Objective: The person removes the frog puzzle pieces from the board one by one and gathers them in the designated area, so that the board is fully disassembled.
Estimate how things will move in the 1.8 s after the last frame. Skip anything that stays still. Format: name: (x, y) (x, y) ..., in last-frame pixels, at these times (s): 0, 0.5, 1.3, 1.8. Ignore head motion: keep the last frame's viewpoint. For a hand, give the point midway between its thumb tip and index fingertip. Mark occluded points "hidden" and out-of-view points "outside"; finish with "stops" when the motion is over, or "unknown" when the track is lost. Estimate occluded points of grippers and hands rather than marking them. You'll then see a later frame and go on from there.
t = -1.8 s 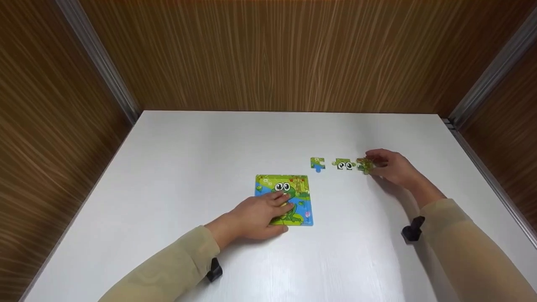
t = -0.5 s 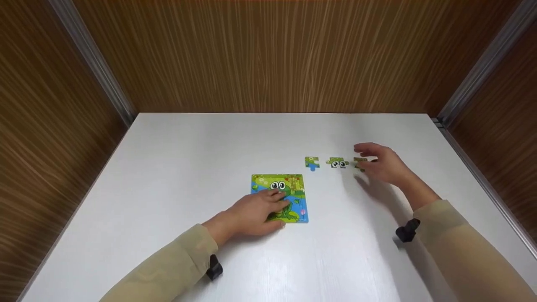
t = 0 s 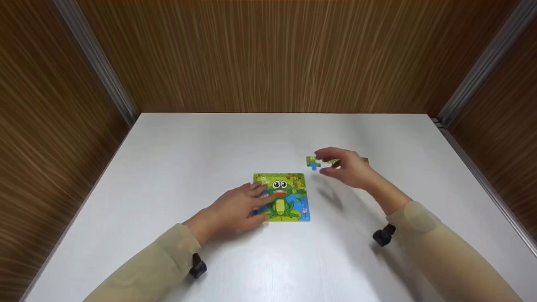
left hand: (277, 205) (267, 213) stops
right hand: (321, 162) (286, 176) (275, 191) (275, 192)

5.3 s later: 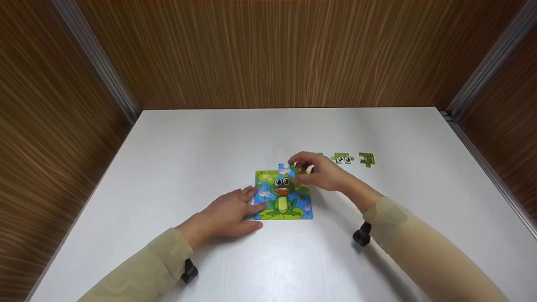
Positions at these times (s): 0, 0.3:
blue puzzle piece with pink lotus: (287, 170) (304, 170)
right hand: (295, 170) (313, 170)

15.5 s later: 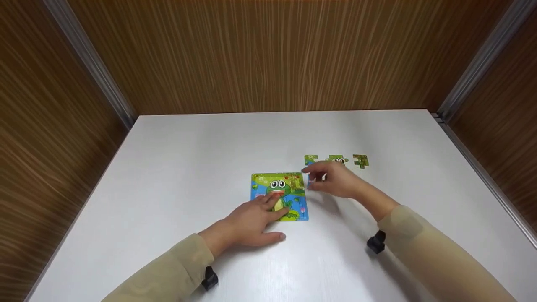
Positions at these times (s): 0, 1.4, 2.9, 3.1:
right hand: (309, 178) (295, 195) stops

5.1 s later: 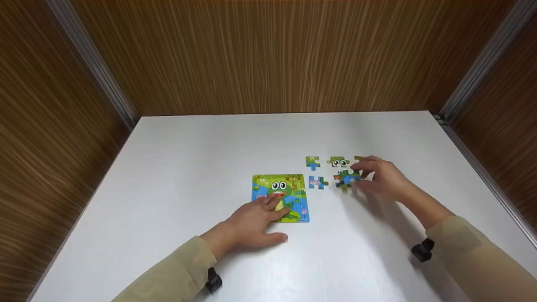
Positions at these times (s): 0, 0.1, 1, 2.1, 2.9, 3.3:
blue and green edge puzzle piece: (349, 178) (354, 178) (367, 181) stops
left hand: (293, 219) (293, 219) (293, 219) (293, 218) (274, 206) (267, 206)
right hand: (357, 174) (362, 175) (373, 179) stops

